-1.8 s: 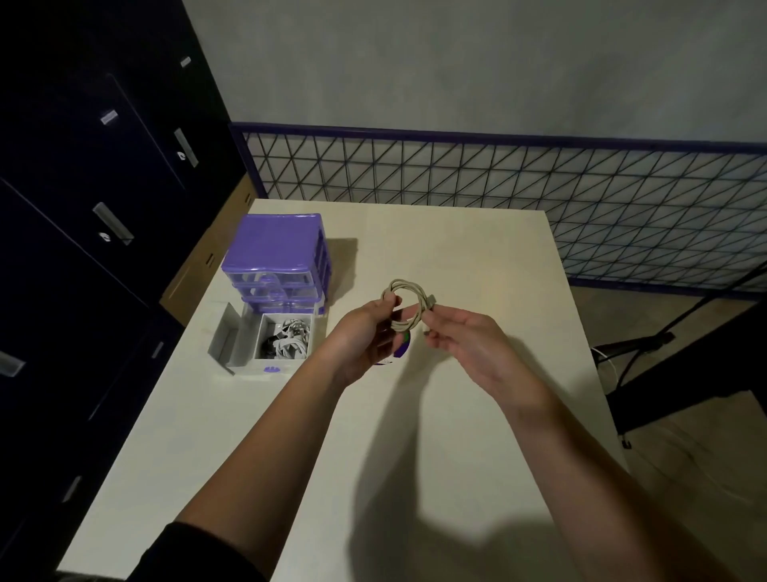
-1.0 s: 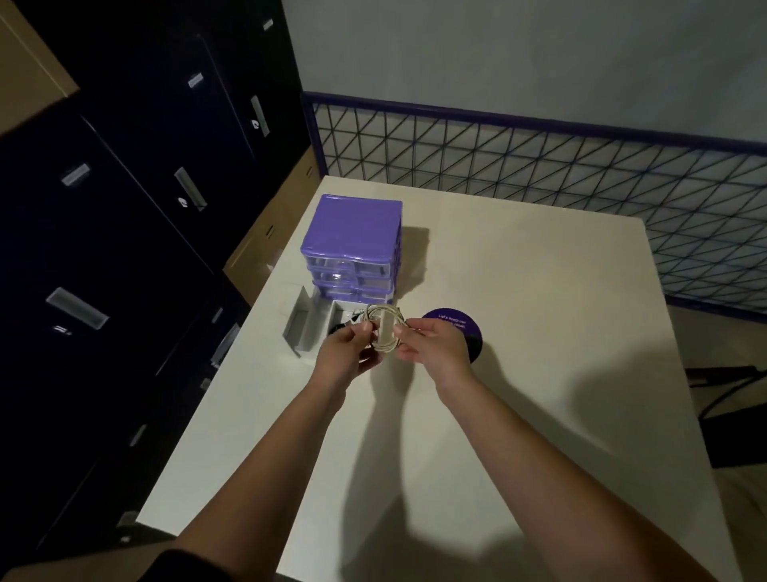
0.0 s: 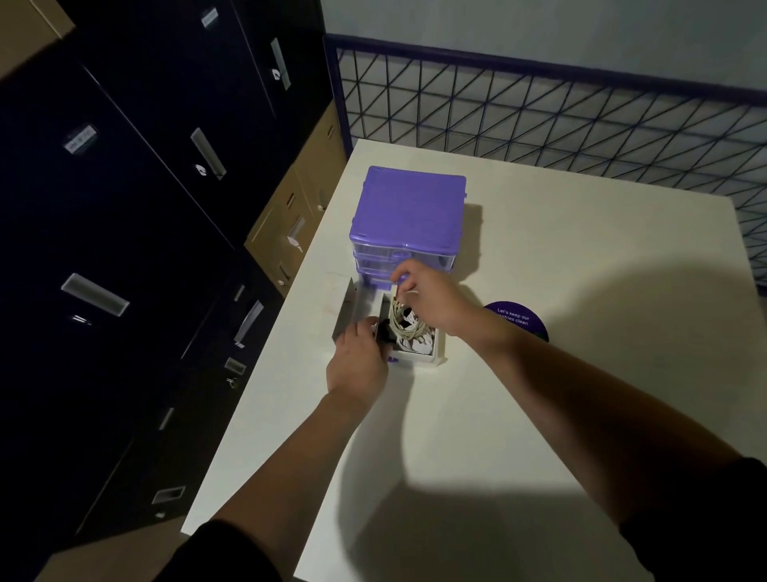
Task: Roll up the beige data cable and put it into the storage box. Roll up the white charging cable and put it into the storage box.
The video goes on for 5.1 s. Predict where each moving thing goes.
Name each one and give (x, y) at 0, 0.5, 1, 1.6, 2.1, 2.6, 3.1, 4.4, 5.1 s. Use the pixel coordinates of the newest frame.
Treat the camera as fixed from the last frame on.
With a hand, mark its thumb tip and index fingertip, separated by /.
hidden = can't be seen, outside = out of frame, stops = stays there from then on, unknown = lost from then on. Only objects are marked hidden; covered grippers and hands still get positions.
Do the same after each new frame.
left hand: (386, 341)/(374, 319) (385, 340)/(374, 318) (386, 340)/(374, 318) (387, 336)/(374, 318) (523, 365)/(513, 335) (694, 465)/(690, 435) outside outside outside
right hand: (405, 295)/(395, 285) (386, 328)/(390, 297) (393, 337)/(404, 311) (418, 334)/(423, 300) (568, 381)/(568, 356) (744, 506)/(741, 482) outside outside outside

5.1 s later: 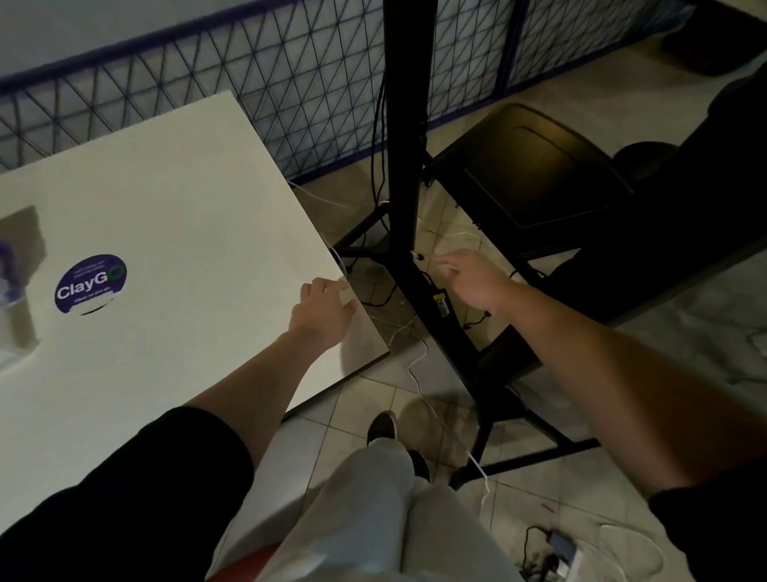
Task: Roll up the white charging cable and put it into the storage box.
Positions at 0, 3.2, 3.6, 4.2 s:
white charging cable: (410, 340) hidden hidden (361, 248)

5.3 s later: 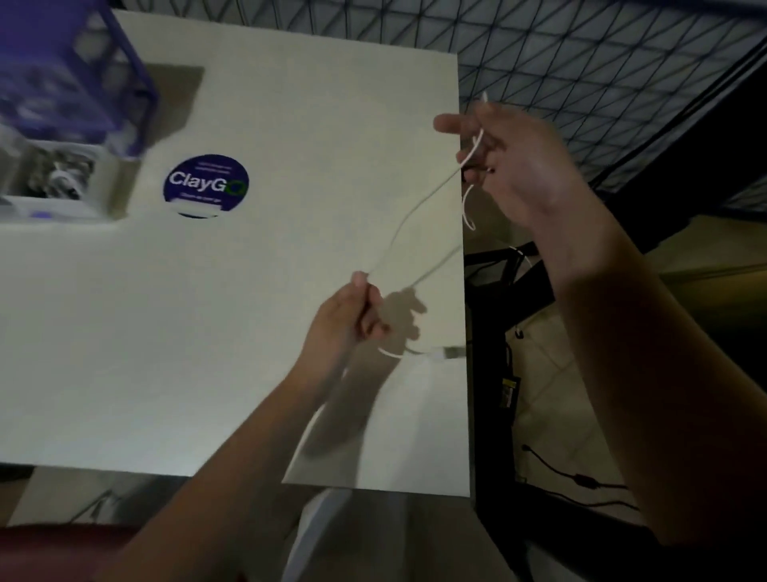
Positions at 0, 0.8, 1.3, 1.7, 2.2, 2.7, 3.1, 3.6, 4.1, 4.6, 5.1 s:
white charging cable: (443, 184) (112, 85) outside outside (65, 30) (92, 92) (83, 52) (55, 11) (49, 33) (38, 62) (46, 63)
left hand: (364, 272)/(383, 307) (39, 134)/(46, 99) outside outside outside (85, 37)/(128, 35) (61, 42)/(98, 78) outside outside (36, 19)/(86, 21) (44, 49)/(63, 100)
right hand: (475, 109)/(463, 118) (352, 158)/(372, 147) (54, 35)/outside (0, 9)/(22, 31) (91, 71)/(107, 90) (99, 101)/(108, 138) (104, 33)/(102, 56) (111, 34)/(114, 41) (84, 93)/(92, 71) (58, 113)/(72, 162) (93, 29)/(78, 69)

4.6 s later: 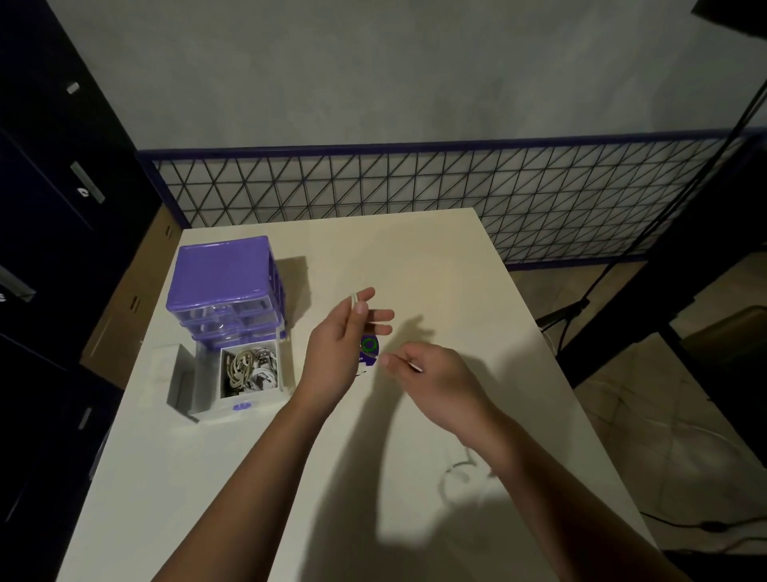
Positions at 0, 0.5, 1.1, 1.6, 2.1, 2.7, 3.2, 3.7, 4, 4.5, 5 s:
white charging cable: (363, 324) (387, 328) (380, 328) (384, 331) (387, 337) (406, 333) (399, 318) (406, 317) (404, 323) (396, 316) (398, 339)
left hand: (360, 301)/(377, 292) (382, 320)/(399, 347) (364, 303)/(357, 331) (372, 296)/(365, 327) (377, 305)/(375, 332) (380, 318)/(390, 312) (385, 305)/(384, 295) (388, 307)/(402, 300) (387, 311)/(399, 315) (377, 305)/(389, 306) (389, 303)/(405, 329)
right hand: (384, 352)/(397, 380) (417, 306)/(411, 329) (388, 325)/(379, 336) (400, 303)/(396, 336) (406, 320)/(405, 352) (422, 312)/(431, 345) (416, 298)/(419, 334) (423, 288)/(431, 325) (417, 294)/(429, 328) (417, 298)/(400, 320) (408, 311)/(418, 339)

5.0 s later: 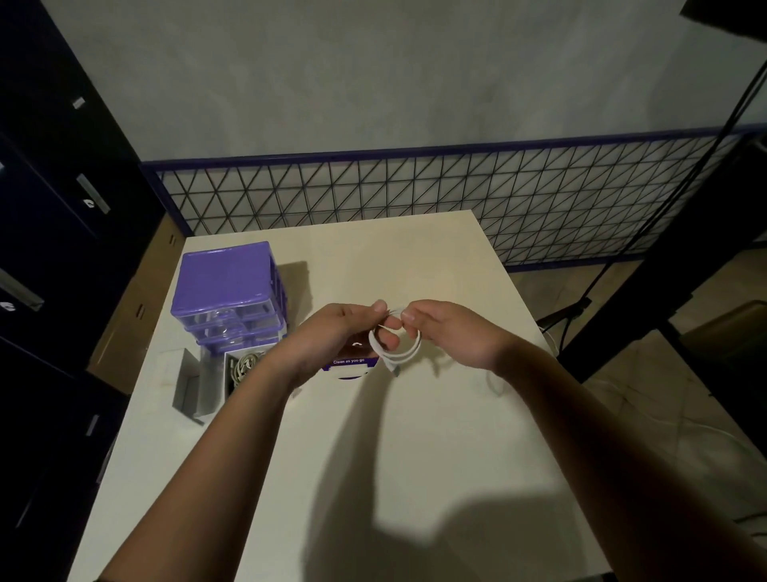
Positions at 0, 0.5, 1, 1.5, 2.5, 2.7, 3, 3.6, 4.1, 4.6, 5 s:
white charging cable: (395, 337) (388, 320) (384, 359) (385, 363) (326, 307) (339, 323) (373, 355) (437, 358) (436, 343) (401, 320) (390, 307)
left hand: (386, 303)/(402, 328) (370, 300)/(383, 314) (387, 333)/(391, 338) (383, 338)/(388, 344) (297, 293)/(303, 290) (315, 308)/(323, 315) (356, 337)/(361, 354) (419, 337)/(430, 350) (420, 322)/(428, 332) (377, 307)/(390, 309) (364, 292)/(376, 295)
right hand: (405, 311)/(415, 337) (402, 303)/(400, 326) (393, 337)/(395, 355) (395, 338)/(394, 355) (465, 363)/(451, 369) (446, 354)/(442, 362) (458, 318)/(447, 312) (454, 339)/(447, 328) (442, 349)/(440, 327) (424, 361)/(432, 368) (432, 397)/(436, 390)

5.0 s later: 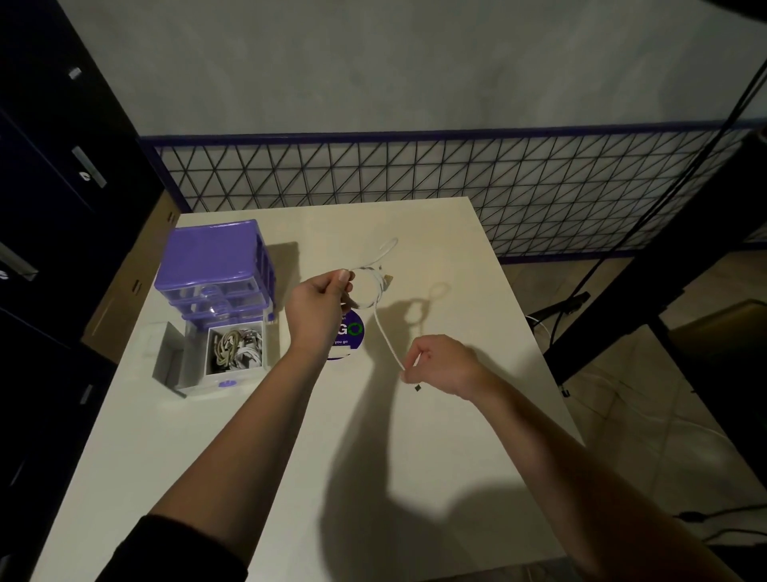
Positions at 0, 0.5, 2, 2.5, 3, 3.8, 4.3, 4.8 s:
white charging cable: (367, 288) (342, 254) (392, 297) (385, 317) (373, 321) (375, 320) (380, 319) (376, 315)
left hand: (340, 272)/(353, 276) (310, 241)/(322, 242) (377, 309)/(391, 310) (392, 301)/(397, 311) (370, 303)/(373, 311) (365, 301)/(367, 310) (370, 303)/(372, 306) (368, 293)/(365, 306)
right hand: (405, 379)/(409, 373) (444, 388)/(442, 386) (409, 291)/(411, 292) (393, 302)/(396, 305) (409, 309)/(399, 303) (425, 316)/(419, 319) (430, 304)/(425, 303) (385, 315)/(372, 309)

